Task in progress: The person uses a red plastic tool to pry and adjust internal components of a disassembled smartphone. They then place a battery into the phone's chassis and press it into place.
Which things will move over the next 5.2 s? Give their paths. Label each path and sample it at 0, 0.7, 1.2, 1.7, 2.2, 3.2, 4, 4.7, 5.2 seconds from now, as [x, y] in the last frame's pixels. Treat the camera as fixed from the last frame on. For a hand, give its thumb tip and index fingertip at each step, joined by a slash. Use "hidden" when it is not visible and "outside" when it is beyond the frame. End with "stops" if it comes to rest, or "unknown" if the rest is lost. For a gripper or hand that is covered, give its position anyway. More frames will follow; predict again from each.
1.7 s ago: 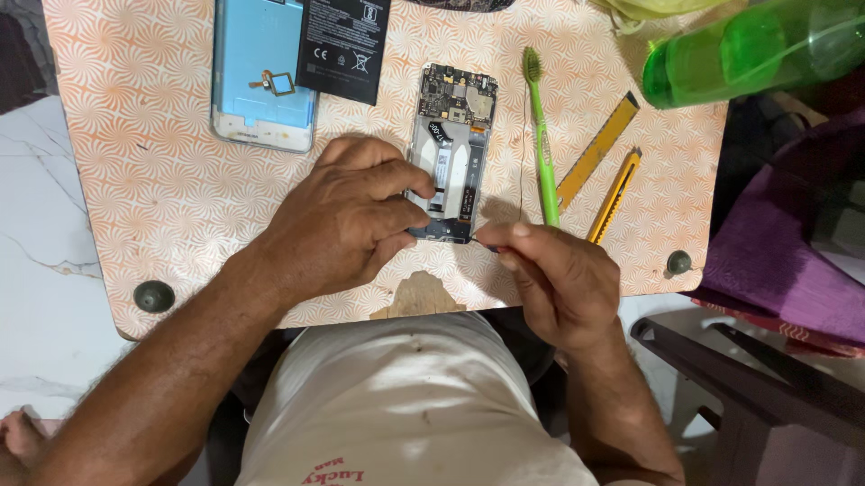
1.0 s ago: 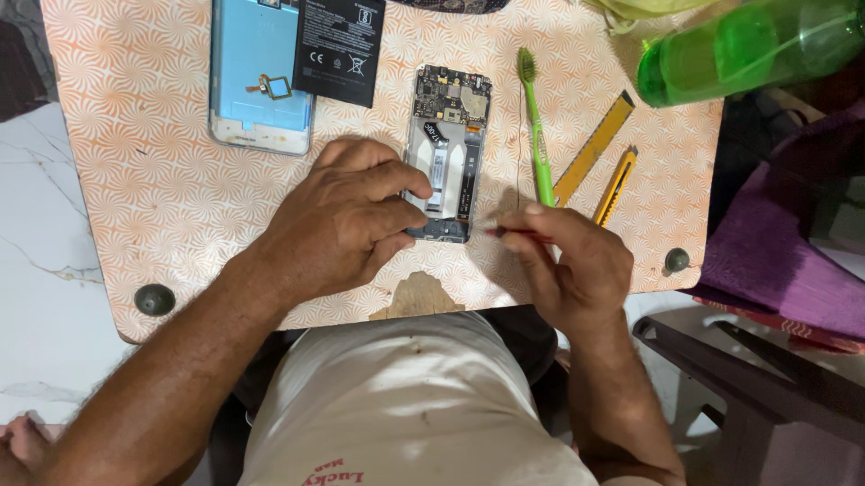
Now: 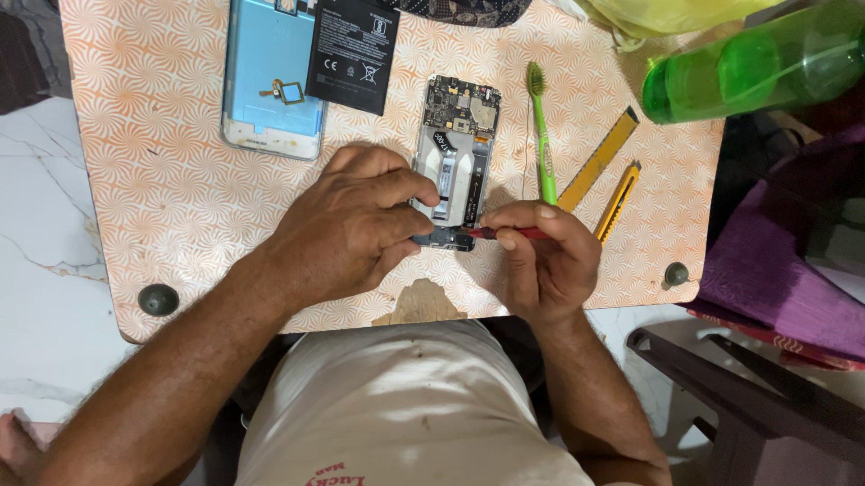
red precision screwdriver: [514, 234] [510, 229] [503, 241] [488, 241] [501, 239] [510, 233] [521, 225] [527, 237] [522, 231]
left hand: [414, 257]/[427, 235] [415, 257]/[428, 233] [416, 256]/[426, 235] [418, 254]/[428, 233] [416, 254]/[428, 235] [416, 255]/[427, 235] [424, 244]/[445, 229] stops
right hand: [512, 236]/[547, 214] [509, 233]/[542, 210] [483, 255]/[523, 224] [485, 236]/[501, 213] [503, 236]/[520, 216] [511, 227]/[528, 201] [498, 235]/[548, 191] [511, 240]/[566, 211] [502, 235]/[551, 205]

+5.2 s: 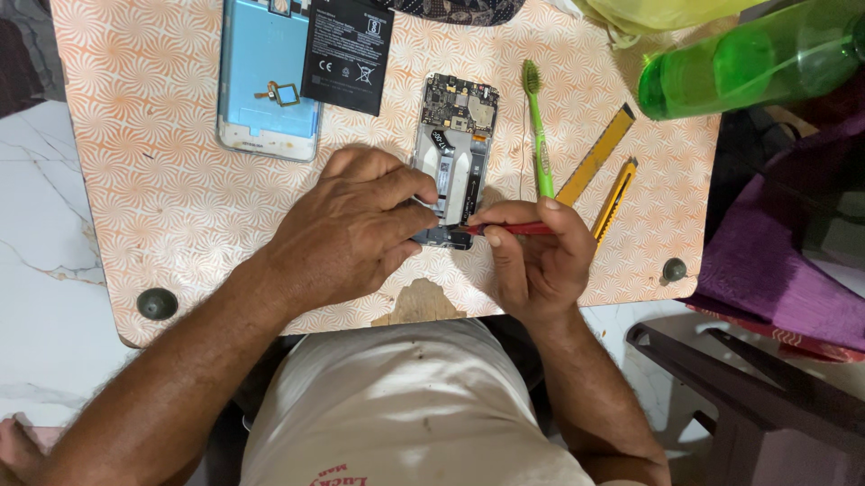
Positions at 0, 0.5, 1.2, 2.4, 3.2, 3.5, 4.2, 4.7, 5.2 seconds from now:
red precision screwdriver: [516, 229] [514, 226] [506, 231] [492, 237] [474, 236] [472, 235] [476, 234] [490, 235] [494, 230]
right hand: [497, 233]/[545, 202] [495, 230]/[542, 197] [482, 234]/[528, 205] [468, 244]/[495, 206] [474, 236]/[488, 214] [483, 232]/[495, 209] [478, 234]/[500, 204] [471, 238]/[503, 210] [481, 231]/[502, 197]

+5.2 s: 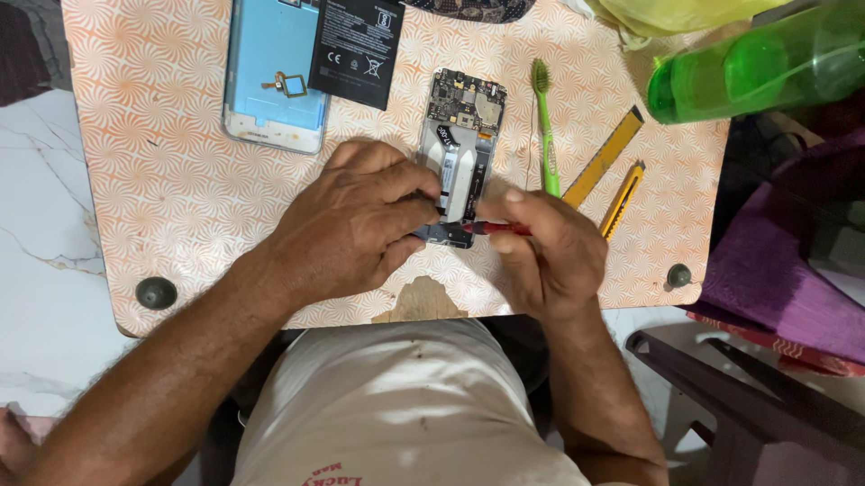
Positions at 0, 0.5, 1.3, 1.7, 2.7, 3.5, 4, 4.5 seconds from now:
red precision screwdriver: [503, 228] [501, 230] [469, 239] [479, 237] [487, 231] [480, 218] [477, 213] [474, 212]
left hand: [421, 248]/[439, 221] [422, 247]/[439, 221] [423, 247]/[435, 221] [422, 244]/[436, 219] [411, 253]/[437, 166] [387, 215]/[430, 147] stops
right hand: [489, 229]/[512, 194] [487, 229]/[508, 198] [462, 242]/[484, 222] [466, 238]/[493, 207] [481, 239]/[519, 199] [479, 226]/[508, 182] [476, 222]/[502, 174] [472, 220]/[496, 174]

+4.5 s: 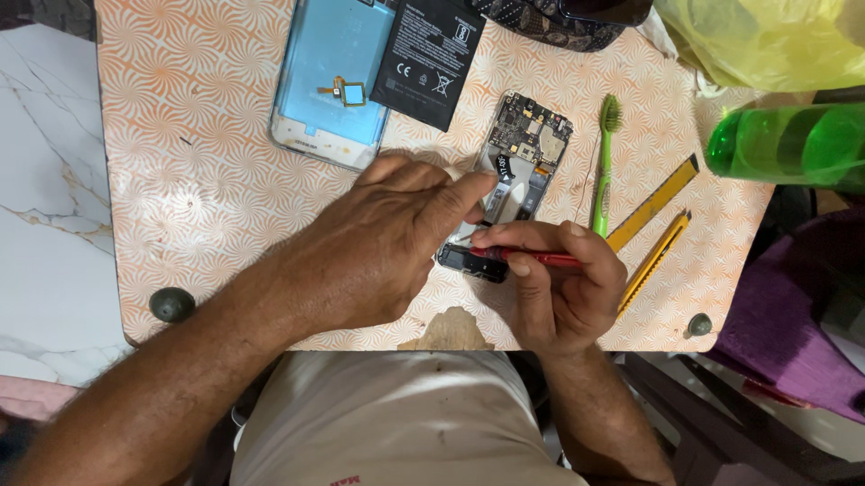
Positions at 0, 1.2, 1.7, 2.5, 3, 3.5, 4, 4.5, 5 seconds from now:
red precision screwdriver: [531, 257] [469, 269] [484, 277] [478, 272] [474, 269] [492, 273] [501, 272] [492, 277] [483, 272]
left hand: [431, 239]/[487, 173] [435, 239]/[484, 177] [429, 247]/[479, 170] [426, 251]/[480, 179] [432, 256]/[488, 183] stops
right hand: [523, 260]/[568, 225] [477, 271]/[509, 249] [481, 277]/[504, 244] [484, 271]/[501, 250] [464, 273]/[493, 249] [482, 277]/[505, 247] [488, 268]/[514, 242] [465, 288]/[501, 250] [475, 274]/[499, 257]

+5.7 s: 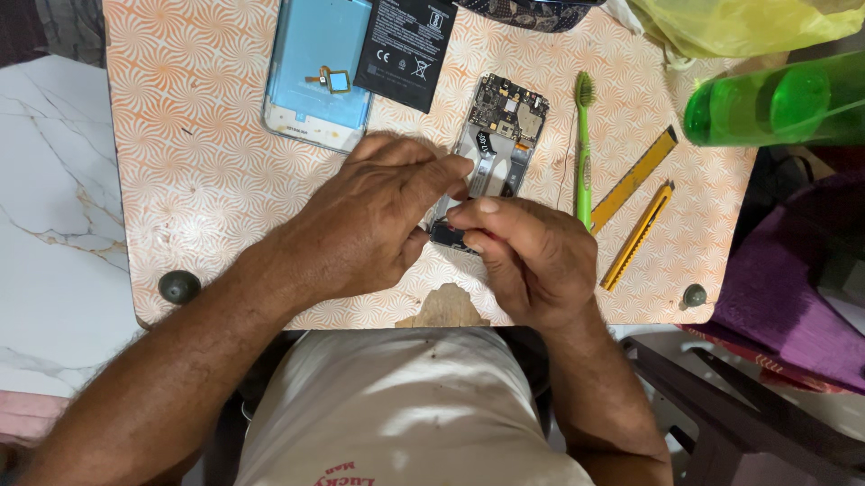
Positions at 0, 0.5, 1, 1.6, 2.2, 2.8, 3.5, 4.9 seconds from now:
red precision screwdriver: [484, 235] [465, 232] [488, 231] [504, 242] [494, 239] [487, 235] [502, 224] hidden
left hand: [428, 231]/[469, 165] [425, 233]/[468, 164] [426, 232]/[468, 163] [424, 232]/[469, 163] [424, 231]/[470, 161] [426, 230]/[469, 162] [421, 232]/[470, 165] [412, 225]/[460, 162]
right hand: [473, 233]/[487, 202] [446, 241]/[476, 216] [466, 227]/[493, 198] [477, 241]/[520, 211] [472, 234]/[510, 211] [464, 242]/[511, 214] [476, 229]/[536, 189] [521, 449]/[510, 480]

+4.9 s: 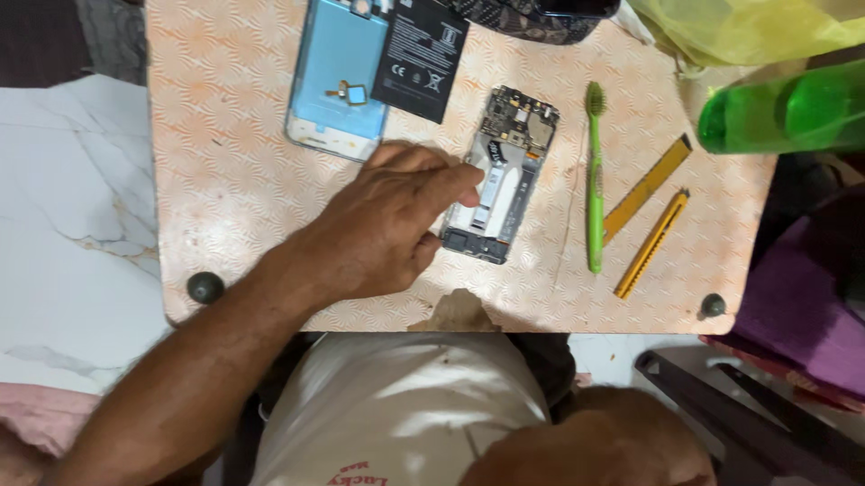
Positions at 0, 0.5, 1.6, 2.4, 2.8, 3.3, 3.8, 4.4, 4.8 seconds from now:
red precision screwdriver: hidden hidden [653, 265] [573, 130] [582, 106] [636, 131] [626, 167] [598, 197] [597, 205]
opened smartphone chassis: [500, 175] [500, 175] [515, 180] [513, 174] [516, 186] [525, 189] [500, 200] [496, 191] [493, 194]
left hand: [433, 238]/[480, 179] [432, 240]/[480, 184] [463, 233]/[468, 238] [464, 265]/[466, 242] [468, 272]/[465, 250] [484, 221]/[468, 129] [525, 195]/[527, 145] [514, 180]/[507, 141] [513, 182]/[512, 129]
right hand: [535, 453]/[524, 478] [539, 401]/[533, 387] [683, 243]/[627, 229] [568, 140]/[565, 87] [557, 126]/[571, 118] [575, 148]/[586, 114] [557, 167]/[576, 139] [529, 200]/[542, 167] [527, 205]/[545, 177]

